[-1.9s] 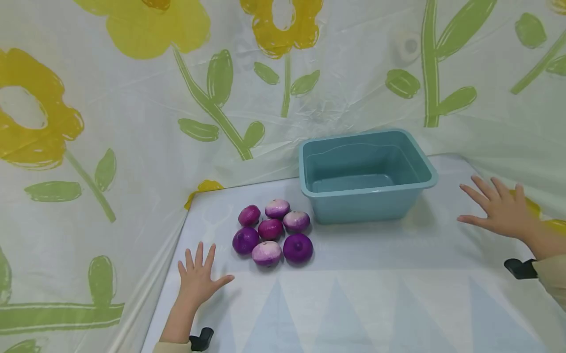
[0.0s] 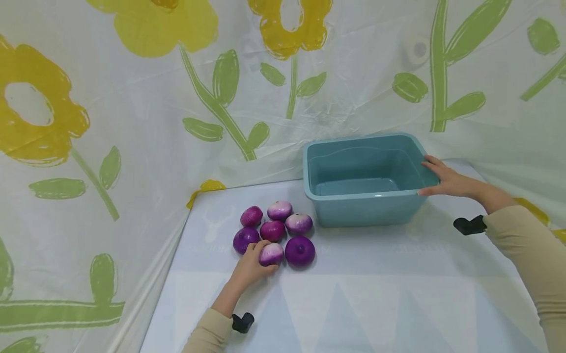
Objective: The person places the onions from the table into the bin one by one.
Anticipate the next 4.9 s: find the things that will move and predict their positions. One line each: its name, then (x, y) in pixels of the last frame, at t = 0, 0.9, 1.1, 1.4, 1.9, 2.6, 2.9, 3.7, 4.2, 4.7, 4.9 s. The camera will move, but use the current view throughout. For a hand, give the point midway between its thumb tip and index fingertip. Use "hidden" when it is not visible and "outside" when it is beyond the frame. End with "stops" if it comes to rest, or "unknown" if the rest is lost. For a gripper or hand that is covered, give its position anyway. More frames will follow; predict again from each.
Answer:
white and purple onion: (272, 254) (253, 187) (263, 170) (289, 156) (330, 154) (347, 191) stops
left hand: (271, 255) (253, 185) (263, 167) (289, 151) (330, 151) (319, 156) (298, 190) (304, 251) (307, 254) (303, 248) (300, 243)

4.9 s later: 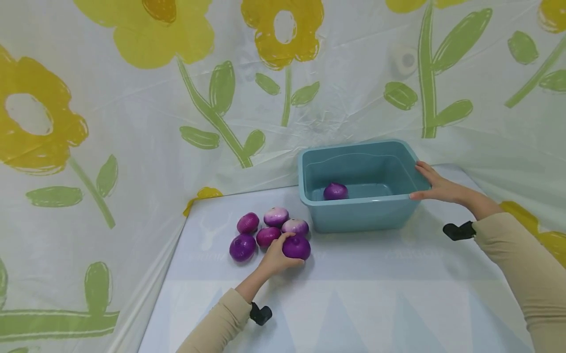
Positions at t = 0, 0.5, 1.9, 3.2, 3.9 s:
dark purple onion: (296, 247) (286, 221) (313, 170) hidden hidden
left hand: (296, 248) (286, 220) (312, 167) (291, 199) (281, 233)

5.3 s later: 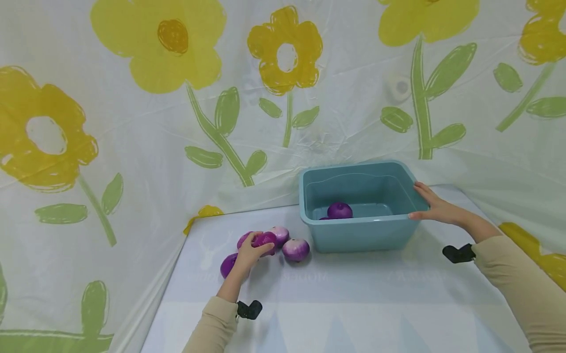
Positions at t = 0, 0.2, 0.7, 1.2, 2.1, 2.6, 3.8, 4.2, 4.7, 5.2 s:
magenta onion: (264, 241) (262, 229) (264, 200) (290, 178) (345, 198) (381, 212) stops
dark purple onion: (230, 266) (230, 266) (230, 266) (230, 266) (230, 266) hidden (239, 263) (234, 260) (231, 244) (236, 222)
left hand: (265, 239) (263, 227) (264, 195) (290, 172) (327, 182) (286, 183) (239, 264) (233, 260) (229, 245) (236, 222)

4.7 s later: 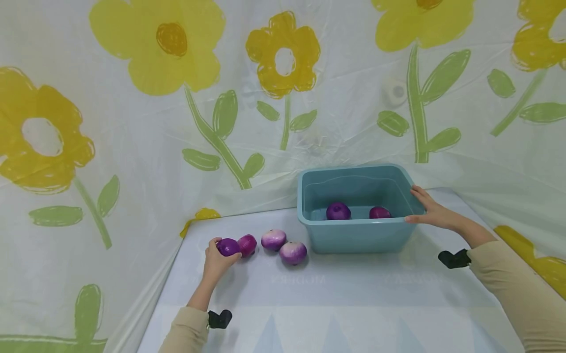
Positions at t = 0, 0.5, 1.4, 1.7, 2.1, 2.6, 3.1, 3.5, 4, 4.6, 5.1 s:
dark purple onion: (228, 247) (234, 224) (266, 186) (286, 179) (314, 179) hidden hidden hidden hidden hidden hidden
left hand: (226, 248) (233, 224) (266, 184) (286, 177) (315, 177) (327, 183) (300, 181) (284, 204) (294, 246) (293, 254) (287, 247)

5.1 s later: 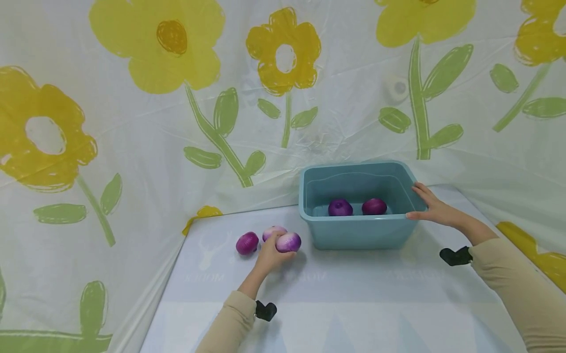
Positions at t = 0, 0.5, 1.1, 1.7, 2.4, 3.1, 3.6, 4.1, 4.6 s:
white and purple onion: (288, 242) (273, 221) (271, 190) (311, 176) (337, 187) hidden hidden hidden hidden
left hand: (289, 244) (273, 222) (270, 189) (310, 175) (337, 185) (304, 183) (274, 204) (273, 228) (269, 234)

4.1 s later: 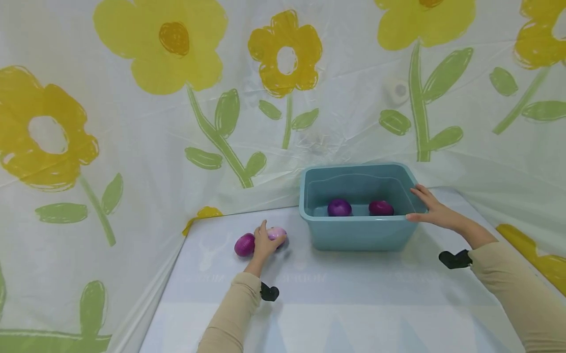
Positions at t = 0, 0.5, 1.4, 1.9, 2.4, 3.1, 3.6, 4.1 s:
white and purple onion: (276, 235) (271, 236) (265, 207) (272, 187) (290, 174) (332, 184) (343, 210) (343, 210)
left hand: (273, 229) (269, 235) (264, 207) (271, 185) (289, 172) (332, 183) (330, 189) (282, 188)

